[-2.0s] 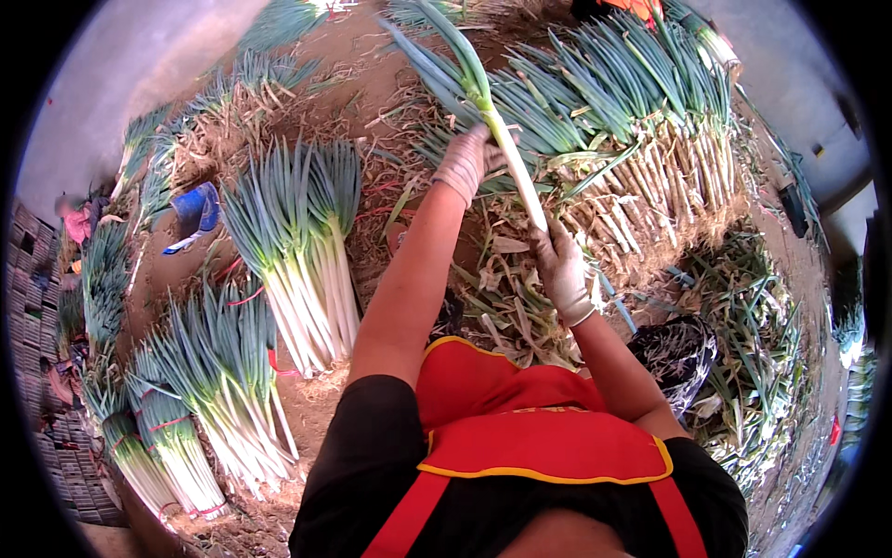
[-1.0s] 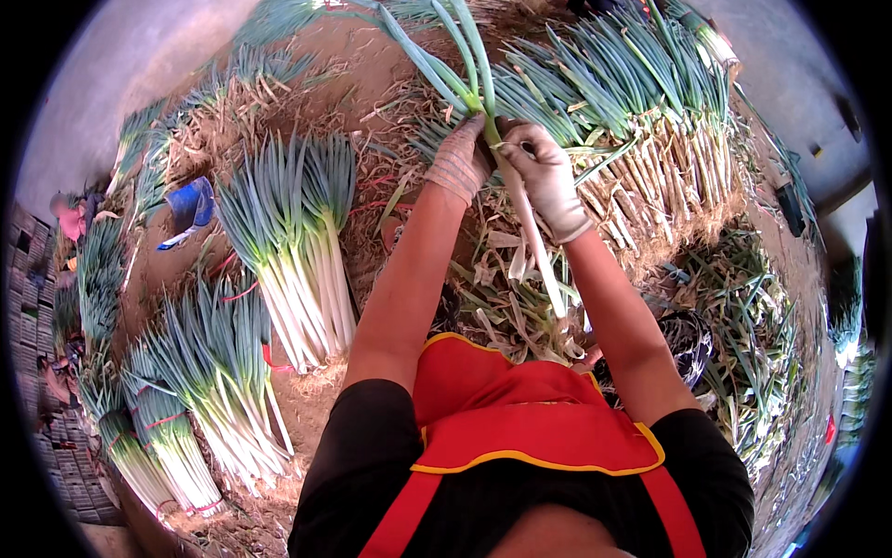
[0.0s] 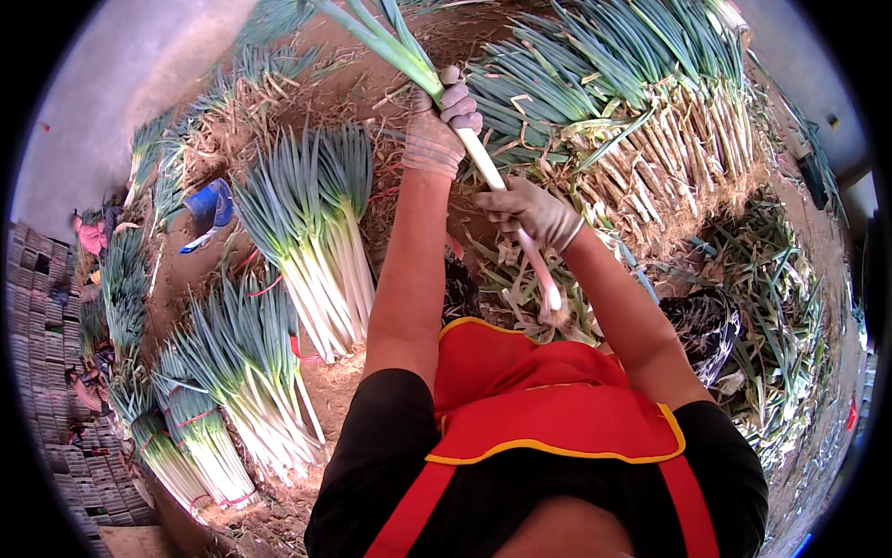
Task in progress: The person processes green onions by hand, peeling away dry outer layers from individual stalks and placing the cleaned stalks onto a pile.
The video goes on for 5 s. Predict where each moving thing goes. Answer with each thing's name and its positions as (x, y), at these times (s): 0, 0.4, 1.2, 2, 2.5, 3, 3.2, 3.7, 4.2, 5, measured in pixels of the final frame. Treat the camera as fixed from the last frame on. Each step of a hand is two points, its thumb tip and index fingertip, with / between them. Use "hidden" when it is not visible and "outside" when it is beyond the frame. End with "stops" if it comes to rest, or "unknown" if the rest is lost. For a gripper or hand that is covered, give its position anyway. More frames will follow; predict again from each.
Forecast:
green onion: (449, 109) (456, 109) (414, 121) (444, 98) (405, 125) (230, 302) (205, 403) hidden hidden hidden
left hand: (419, 72)/(449, 76) (414, 78)/(454, 65) (361, 82)/(398, 73) (452, 86)/(458, 92) (409, 105)/(414, 111) (248, 315)/(246, 309) (204, 382)/(188, 388) (410, 353)/(380, 323) unknown
right hand: (483, 192)/(491, 197) (506, 166)/(497, 176) (561, 320)/(562, 318) (510, 207)/(516, 184) (615, 306)/(611, 305) (619, 250)/(612, 246) (622, 257)/(614, 249) (641, 236)/(636, 216) (648, 224)/(646, 223) (641, 220)/(640, 219)

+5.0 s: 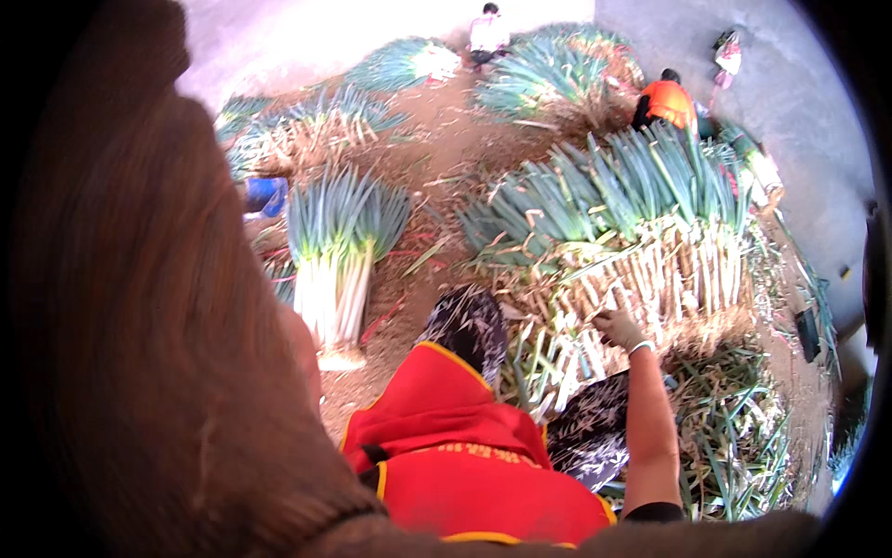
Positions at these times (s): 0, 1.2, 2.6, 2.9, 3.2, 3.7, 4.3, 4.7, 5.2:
left hand: (300, 244)/(233, 147) (183, 103)/(111, 75) unknown

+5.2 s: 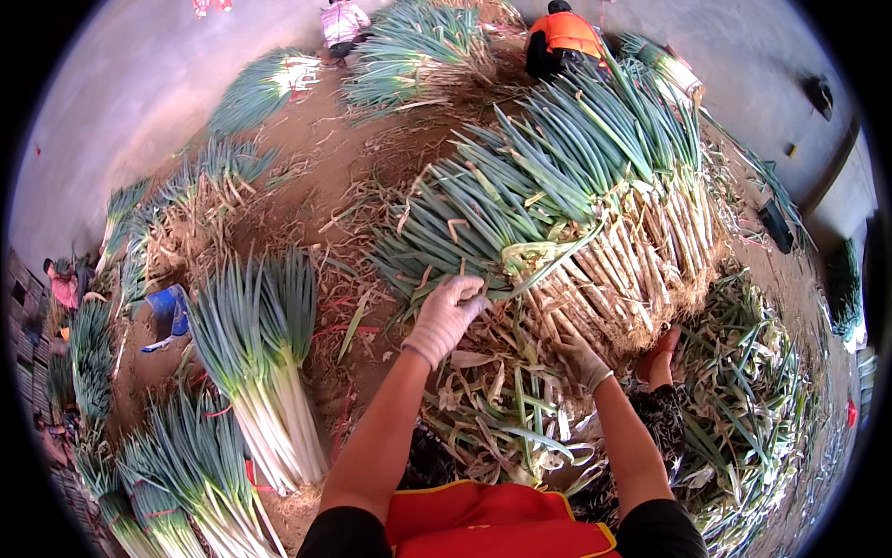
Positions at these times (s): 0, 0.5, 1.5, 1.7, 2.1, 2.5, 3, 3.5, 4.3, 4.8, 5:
green onion: hidden (472, 302) (448, 274) (460, 212) (426, 294) (440, 314) (370, 295) (346, 299) (369, 293) (382, 292) (384, 292)
left hand: (484, 301)/(479, 286) (458, 295)/(465, 285) (461, 289)/(471, 298) (497, 365)/(491, 366) (395, 279)/(415, 262) (423, 289)/(428, 276) (349, 272)/(366, 266) (317, 276)/(342, 258) (332, 271)/(363, 240) (350, 274)/(379, 240) (351, 277)/(381, 241)
right hand: (553, 345)/(549, 343) (511, 433)/(523, 412) (495, 377)/(498, 358) (506, 346)/(514, 320) (486, 401)/(481, 397) (437, 306)/(447, 296) (473, 388)/(485, 384) (534, 449)/(545, 439) (427, 350)/(431, 342) (413, 331)/(427, 319) (423, 319)/(425, 319)

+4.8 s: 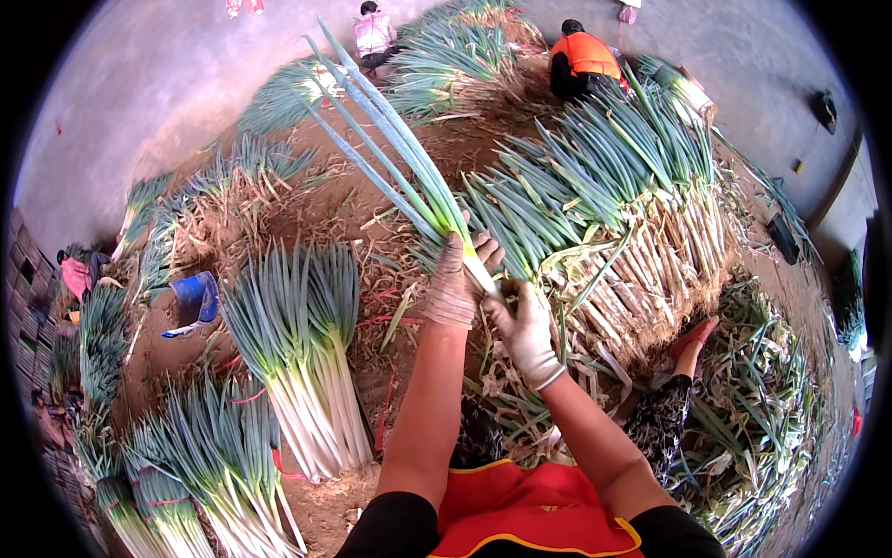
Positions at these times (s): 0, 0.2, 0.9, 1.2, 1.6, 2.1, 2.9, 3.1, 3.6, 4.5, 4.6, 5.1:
green onion: (470, 259) (471, 261) (440, 262) (428, 259) (446, 263) (438, 233) (420, 263) (358, 280) (199, 500) hidden hidden hidden
green onion: hidden hidden hidden hidden hidden hidden hidden hidden hidden (556, 274) (539, 280) (502, 241)
left hand: (449, 239)/(465, 217) (452, 240)/(469, 217) (420, 240)/(433, 216) (408, 241)/(418, 219) (422, 238)/(435, 221) (446, 241)/(459, 242) (423, 256)/(430, 260) (357, 287)/(366, 286) (202, 501)/(190, 499) (524, 268)/(526, 258) (509, 271)/(510, 262) (476, 243)/(489, 241)
right hand: (495, 295)/(505, 286) (501, 287)/(501, 289) (556, 313)/(554, 313) (587, 418)/(588, 409) (518, 368)/(517, 349) (527, 373)/(516, 353) (591, 439)/(581, 437) (576, 433)/(569, 428) (546, 425)/(540, 426) (556, 362)/(567, 352) (538, 375)/(548, 368) (529, 362)/(538, 354)

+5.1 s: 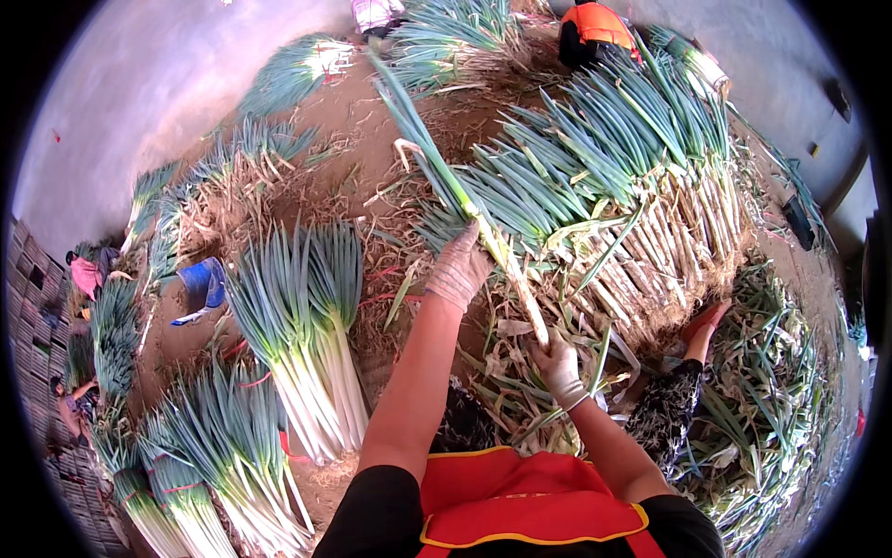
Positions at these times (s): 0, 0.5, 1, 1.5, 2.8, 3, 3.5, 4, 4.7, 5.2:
green onion: (482, 227) (465, 239) (442, 239) (494, 206) (419, 239) (399, 244) (265, 243) (259, 357) (284, 365) hidden
strip of dry onion skin: hidden hidden hidden hidden (523, 356) (560, 373) (552, 393) (556, 410) (554, 408) (569, 414)
left hand: (471, 222)/(486, 219) (453, 222)/(467, 221) (426, 216)/(445, 214) (547, 319)/(543, 316) (414, 222)/(421, 222) (393, 224)/(402, 226) (293, 269)/(289, 262) (289, 365)/(284, 356) (331, 404)/(320, 401) (355, 431)/(353, 430)
right hand: (530, 346)/(540, 337) (518, 305)/(525, 303) (538, 369)/(533, 362) (557, 306)/(555, 299) (556, 398)/(554, 401) (595, 416)/(589, 424) (573, 401)/(575, 408) (574, 406)/(575, 411) (565, 413)/(570, 421) (583, 430)/(579, 422)

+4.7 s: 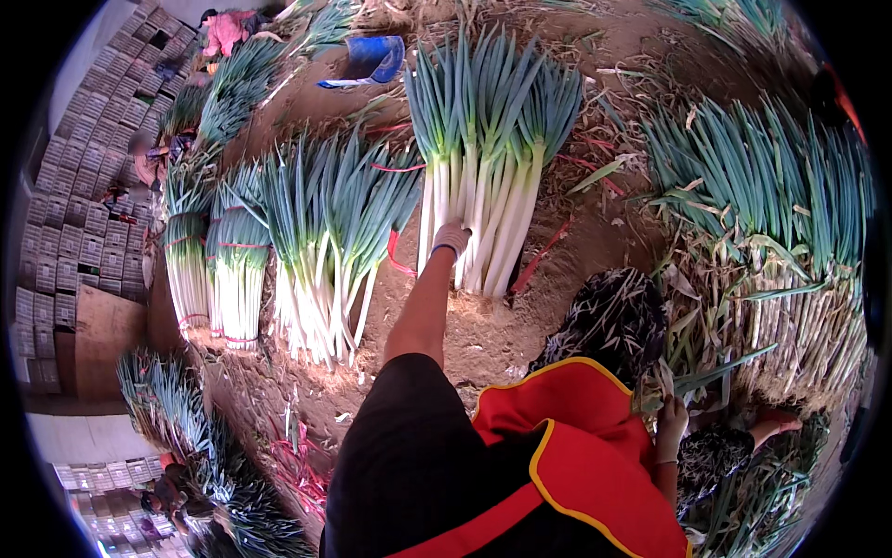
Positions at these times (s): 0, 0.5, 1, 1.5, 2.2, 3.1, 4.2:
left hand: (470, 231)/(459, 221) (480, 271)/(476, 268) (471, 249)/(458, 232) (478, 239)/(467, 225) (493, 247)/(481, 217) (494, 214)/(477, 192) (524, 175)/(518, 161)
right hand: (671, 395)/(665, 404) (658, 417)/(661, 409) (661, 412)/(655, 417) (659, 407)/(655, 414) (651, 412)/(648, 417) (647, 417)/(646, 421) (638, 413)/(641, 408)

